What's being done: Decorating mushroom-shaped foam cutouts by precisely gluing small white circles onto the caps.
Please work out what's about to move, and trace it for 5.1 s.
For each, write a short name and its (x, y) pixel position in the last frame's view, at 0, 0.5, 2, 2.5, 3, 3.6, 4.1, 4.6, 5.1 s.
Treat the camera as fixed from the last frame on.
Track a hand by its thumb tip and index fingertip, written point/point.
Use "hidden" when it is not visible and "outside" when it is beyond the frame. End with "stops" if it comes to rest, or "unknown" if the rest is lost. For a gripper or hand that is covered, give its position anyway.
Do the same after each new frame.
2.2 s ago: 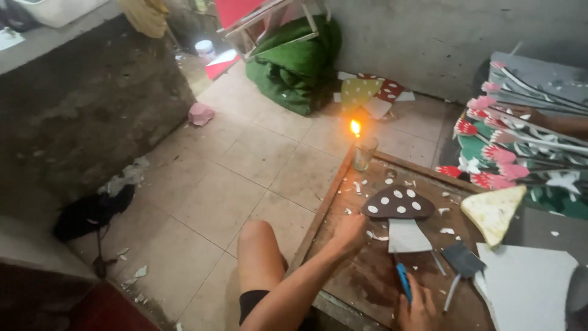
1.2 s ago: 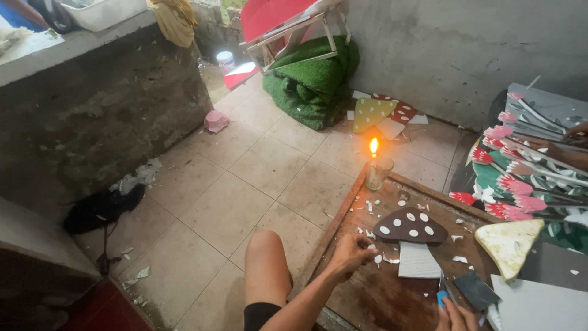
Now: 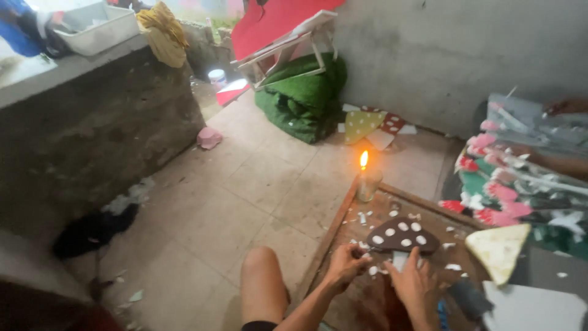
brown foam mushroom with white dots: (402, 242) (427, 245) hidden hidden (392, 267) stops
small white foam circle: (366, 255) (361, 255) (382, 229) hidden hidden (403, 237) hidden hidden hidden
left hand: (371, 263)/(366, 261) (368, 259)/(363, 259) (389, 229)/(383, 231) (392, 228)/(391, 229) (405, 224)/(401, 224) (407, 241)/(403, 235) (407, 245)/(405, 244) (388, 242)/(386, 235) (388, 238)/(390, 240)
right hand: (385, 267)/(416, 253) (408, 265)/(447, 252) unknown

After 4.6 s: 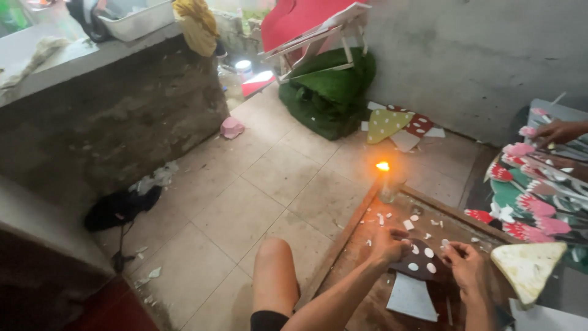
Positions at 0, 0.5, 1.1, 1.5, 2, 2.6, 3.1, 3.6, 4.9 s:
thin glue stick: (449, 311) (449, 311) (449, 311) (449, 311) (449, 311) (442, 303) (448, 248) (406, 168) (399, 166)
small white foam circle: hidden hidden (423, 242) (420, 241) (413, 241) (403, 240) (392, 236) stops
small white foam piece: (445, 244) (443, 248) (438, 261) (434, 259) (441, 255) (440, 256) (440, 256) hidden hidden
left hand: (412, 244)/(410, 237) (414, 241)/(415, 242) (422, 242)/(419, 242) (417, 244)/(412, 243) (413, 242)/(410, 238) (404, 241)/(401, 239) (393, 236)/(391, 232) (399, 239)/(395, 237) (394, 235)/(391, 234)
right hand: (445, 246)/(449, 245) (446, 247)/(445, 252) (439, 258)/(439, 261) (437, 260)/(437, 260) (449, 257)/(447, 255) (451, 297)/(457, 302) (448, 242)/(451, 246) (411, 167)/(411, 166) (408, 168)/(402, 171)

